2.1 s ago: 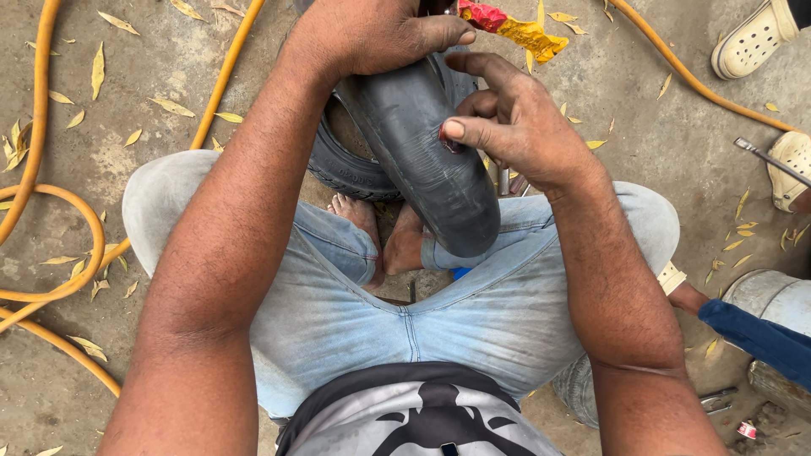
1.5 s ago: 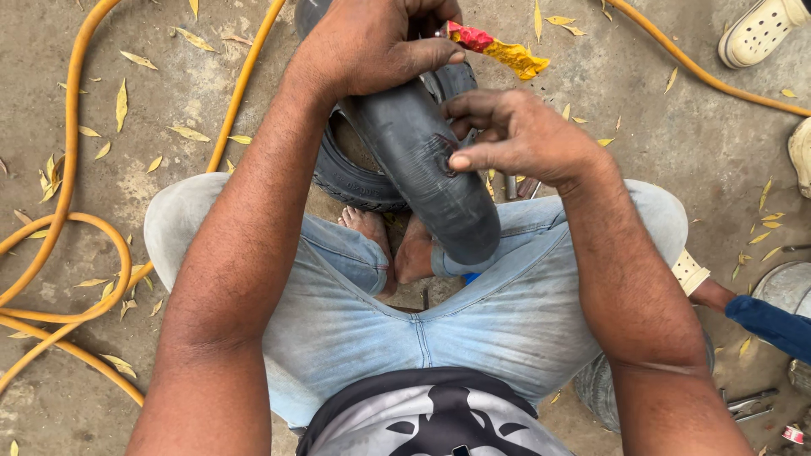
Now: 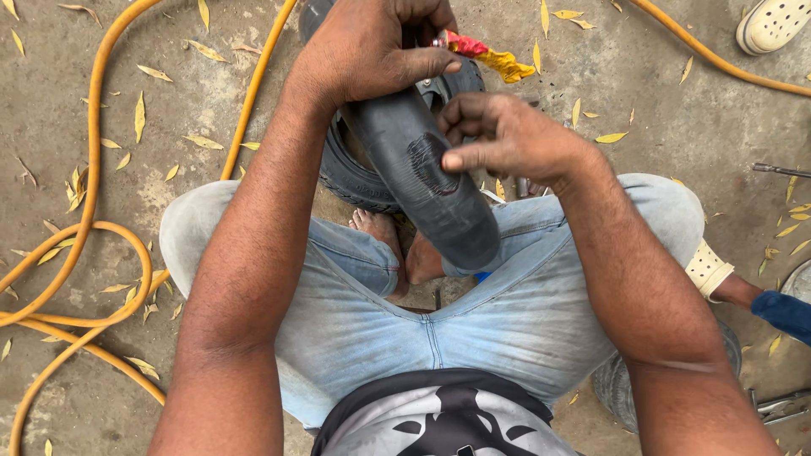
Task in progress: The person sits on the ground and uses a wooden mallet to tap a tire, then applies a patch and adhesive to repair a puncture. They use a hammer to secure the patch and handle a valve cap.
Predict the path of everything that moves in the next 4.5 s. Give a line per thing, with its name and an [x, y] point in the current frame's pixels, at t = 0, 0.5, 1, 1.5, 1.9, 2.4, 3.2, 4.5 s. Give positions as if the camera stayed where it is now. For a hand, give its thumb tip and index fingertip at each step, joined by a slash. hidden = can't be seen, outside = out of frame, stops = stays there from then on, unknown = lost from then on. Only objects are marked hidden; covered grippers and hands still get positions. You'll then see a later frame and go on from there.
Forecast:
black rubber inner tube: [405, 146] [398, 142] [398, 146] [396, 141] [397, 146] [384, 149] [385, 151] [419, 141]
red and yellow glue tube: [488, 56] [471, 52] [472, 52] [473, 57] [467, 57] [459, 64] [420, 49] hidden
left hand: [456, 70]/[444, 42] [442, 58]/[431, 32] [450, 58]/[434, 32] [448, 60]/[436, 33] [448, 61]/[433, 33] [439, 64]/[422, 36] [420, 63]/[414, 30] [464, 55]/[465, 32]
right hand: [435, 167]/[435, 139] [431, 158]/[426, 135] [423, 164]/[432, 136] [417, 164]/[433, 138] [420, 166]/[428, 146] [415, 185]/[418, 155] [438, 152]/[432, 133] [471, 39]/outside

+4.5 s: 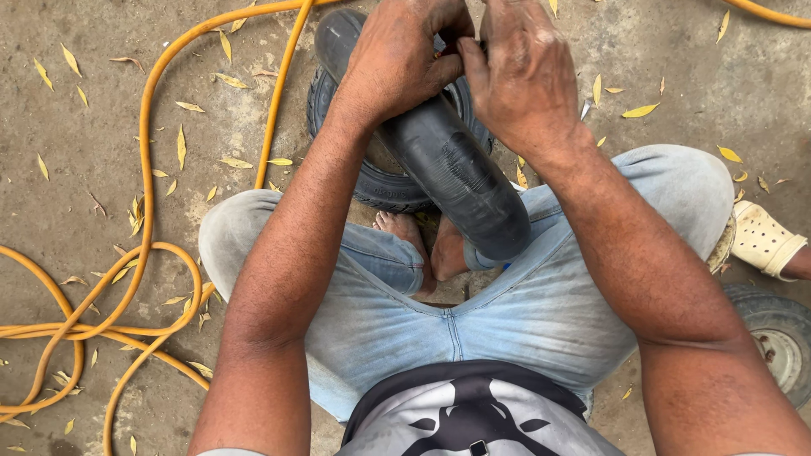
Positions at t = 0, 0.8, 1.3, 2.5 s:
black rubber inner tube: [431, 142] [412, 149] [356, 92] [335, 99]
left hand: [465, 55]/[462, 34] [410, 49]/[401, 21] outside [328, 72]/outside
right hand: [469, 39]/outside [555, 9]/[549, 22] outside [570, 170]/[600, 167]

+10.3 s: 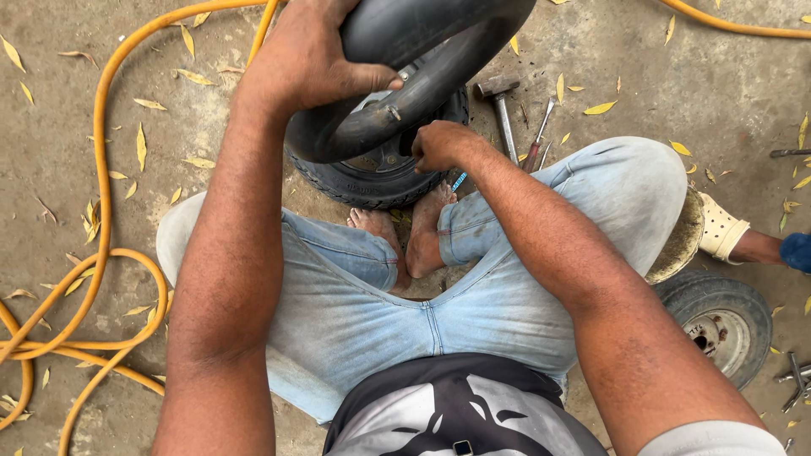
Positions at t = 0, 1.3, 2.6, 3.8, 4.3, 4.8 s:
black rubber inner tube: [405, 51] [422, 45] [439, 2] [449, 19] [479, 105] [467, 183]
small round tire patch: hidden hidden hidden [627, 208] [736, 157] [656, 130]
left hand: [390, 91]/outside [349, 71]/[346, 5] [341, 67]/[324, 5] [373, 79]/[351, 33] [386, 186]/[400, 135] [407, 222]/[412, 184]
right hand: [413, 177]/[412, 164] [552, 111]/[561, 115] [596, 209]/[596, 208] [630, 203]/[638, 196] [737, 160]/[747, 164] [458, 49]/[456, 48]

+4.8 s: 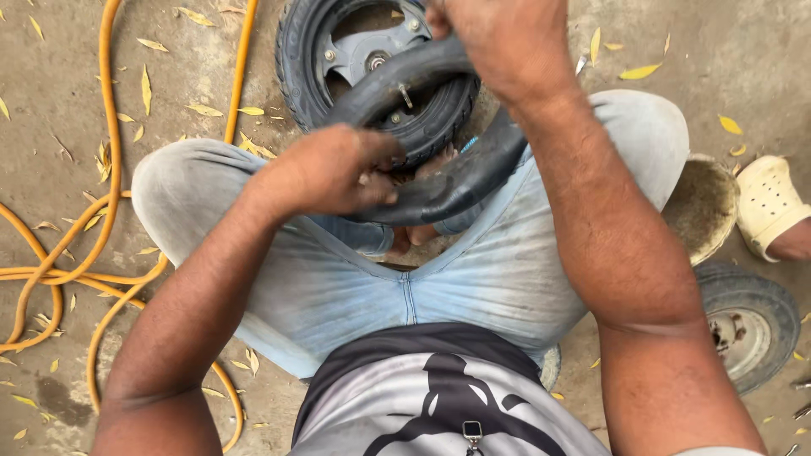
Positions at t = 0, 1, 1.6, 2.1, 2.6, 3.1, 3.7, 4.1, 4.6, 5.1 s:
black rubber inner tube: [437, 152] [420, 201] [420, 201] [420, 201] [420, 201] [420, 201] [420, 201] [420, 201] [420, 201] [429, 158]
small round tire patch: [669, 106] [418, 9] [420, 14] [413, 5] [426, 45] [421, 36] [435, 56] [431, 37] [432, 46] outside
left hand: [386, 189]/[394, 149] [407, 17]/[414, 14] [412, 22]/[399, 17] [406, 14]/[407, 7] [413, 51]/[410, 41] [407, 45]/[405, 40] [415, 58]/[412, 44] [413, 43]/[411, 31] [424, 42]/[413, 37] [431, 243]/[453, 169]
right hand: outside [418, 28]/[423, 6] [422, 25]/[431, 12] [421, 20]/[423, 6] [445, 41]/[451, 42] outside [444, 58]/[451, 46] [437, 43]/[443, 36] [433, 44]/[439, 39] outside

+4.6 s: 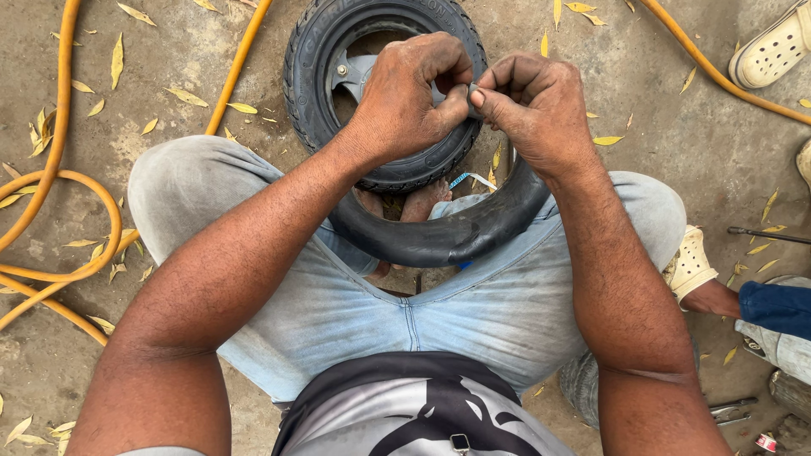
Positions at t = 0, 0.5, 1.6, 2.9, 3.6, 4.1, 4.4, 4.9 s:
black rubber inner tube: [437, 238] [453, 196] [464, 69] [448, 71] [443, 105] [503, 129] [441, 75] [422, 49]
small round tire patch: [471, 96] [523, 63] [503, 77] [453, 78] [441, 65] [410, 61] [391, 58] [356, 53]
left hand: [466, 92]/[457, 86] [427, 271]/[445, 201] [474, 121]/[479, 68] [460, 79]/[461, 82] [448, 55]/[430, 41] [429, 145]/[431, 79] [344, 57]/[339, 39] [363, 67]/[351, 45]
right hand: [473, 95]/[478, 92] [531, 50]/[537, 42] [515, 79]/[524, 69] [470, 77]/[478, 54] [432, 123]/[442, 105] [487, 125]/[493, 110] unknown

